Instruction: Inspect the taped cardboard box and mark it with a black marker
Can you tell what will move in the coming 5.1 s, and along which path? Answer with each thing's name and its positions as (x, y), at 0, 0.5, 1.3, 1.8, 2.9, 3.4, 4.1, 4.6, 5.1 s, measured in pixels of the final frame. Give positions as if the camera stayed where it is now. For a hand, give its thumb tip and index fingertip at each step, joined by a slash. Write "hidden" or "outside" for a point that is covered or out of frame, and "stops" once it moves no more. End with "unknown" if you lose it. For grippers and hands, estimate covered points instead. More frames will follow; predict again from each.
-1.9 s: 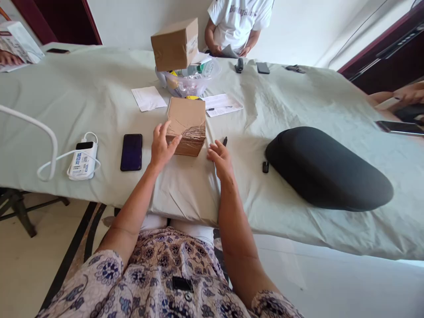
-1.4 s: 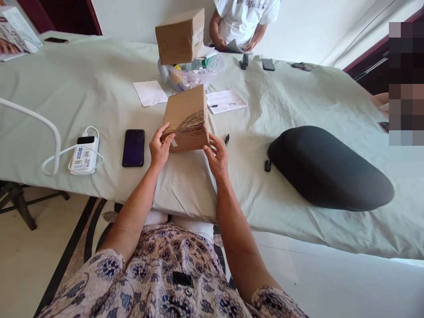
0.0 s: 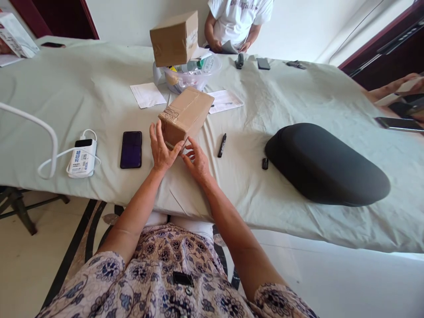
taped cardboard box with black scribbles: (186, 117) (195, 118) (197, 139) (189, 134) (188, 127) (189, 124) (188, 122) (205, 120) (195, 119)
left hand: (183, 143)/(159, 121) (197, 152)/(180, 127) (173, 157)/(169, 126) (168, 142)/(160, 117) (165, 138)/(153, 125) (184, 146)/(156, 124) (182, 144)/(155, 124) (186, 147)/(164, 125) (178, 141)/(174, 144)
right hand: (183, 155)/(186, 138) (192, 156)/(208, 132) (239, 141)/(230, 152) (225, 140)/(220, 148) (218, 139)/(218, 144) (196, 143)/(217, 138) (220, 141)/(219, 137) (218, 139)/(236, 126) (206, 122)/(217, 109)

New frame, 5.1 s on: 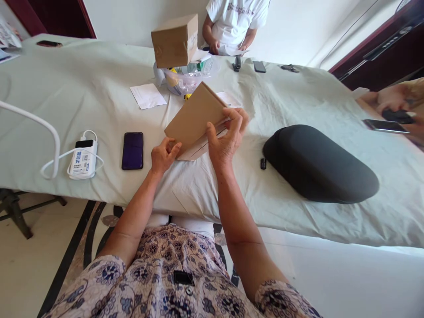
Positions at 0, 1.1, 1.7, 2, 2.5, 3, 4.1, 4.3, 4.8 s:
taped cardboard box with black scribbles: (197, 121) (186, 120) (190, 117) (187, 116) (185, 116) (189, 115) (205, 127) (198, 121) (178, 121)
left hand: (180, 142)/(175, 145) (187, 144)/(179, 122) (178, 144)/(168, 123) (174, 145)/(167, 129) (190, 152)/(156, 123) (189, 151)/(159, 125) (186, 161)/(171, 125) (180, 154)/(165, 121) (158, 136)/(158, 124)
right hand: (209, 123)/(220, 111) (198, 125)/(200, 121) (193, 149)/(193, 141) (191, 155)/(190, 152) (182, 157)/(185, 159) (184, 153)/(185, 155) (238, 137)/(226, 131) (224, 137)/(214, 138) (202, 145)/(199, 136)

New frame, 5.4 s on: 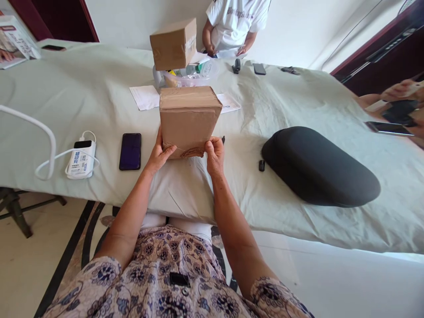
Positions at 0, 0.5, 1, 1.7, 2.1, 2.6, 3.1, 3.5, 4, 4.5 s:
taped cardboard box with black scribbles: (189, 121) (185, 118) (185, 121) (179, 119) (190, 123) (197, 128) (176, 123) (169, 116) (170, 116) (183, 117)
left hand: (175, 147)/(164, 123) (181, 151)/(161, 124) (170, 145)/(159, 128) (189, 157)/(154, 125) (189, 159)/(166, 128) (188, 164)/(170, 131) (174, 155)/(151, 121) (172, 147)/(144, 122) (160, 137)/(146, 125) (168, 141)/(157, 122)
right hand: (207, 142)/(205, 143) (185, 152)/(202, 130) (198, 145)/(198, 144) (192, 150)/(188, 153) (213, 150)/(229, 127) (227, 140)/(215, 129) (209, 141)/(200, 136) (182, 155)/(199, 130) (188, 152)/(198, 130) (192, 147)/(195, 135)

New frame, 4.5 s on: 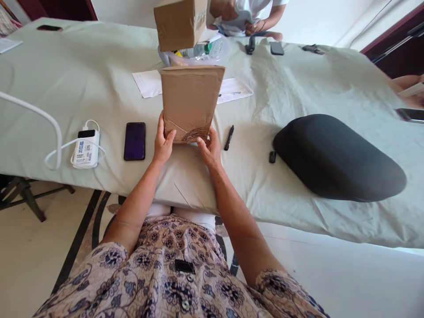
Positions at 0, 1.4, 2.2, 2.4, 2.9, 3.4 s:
black marker: (229, 138) (221, 135) (197, 148) (201, 143) (203, 144) (231, 131)
right hand: (199, 137)/(202, 124) (218, 143)/(213, 139) (192, 146)/(190, 147) (197, 142)/(194, 142) (197, 141)/(195, 145) (225, 129)/(228, 125)

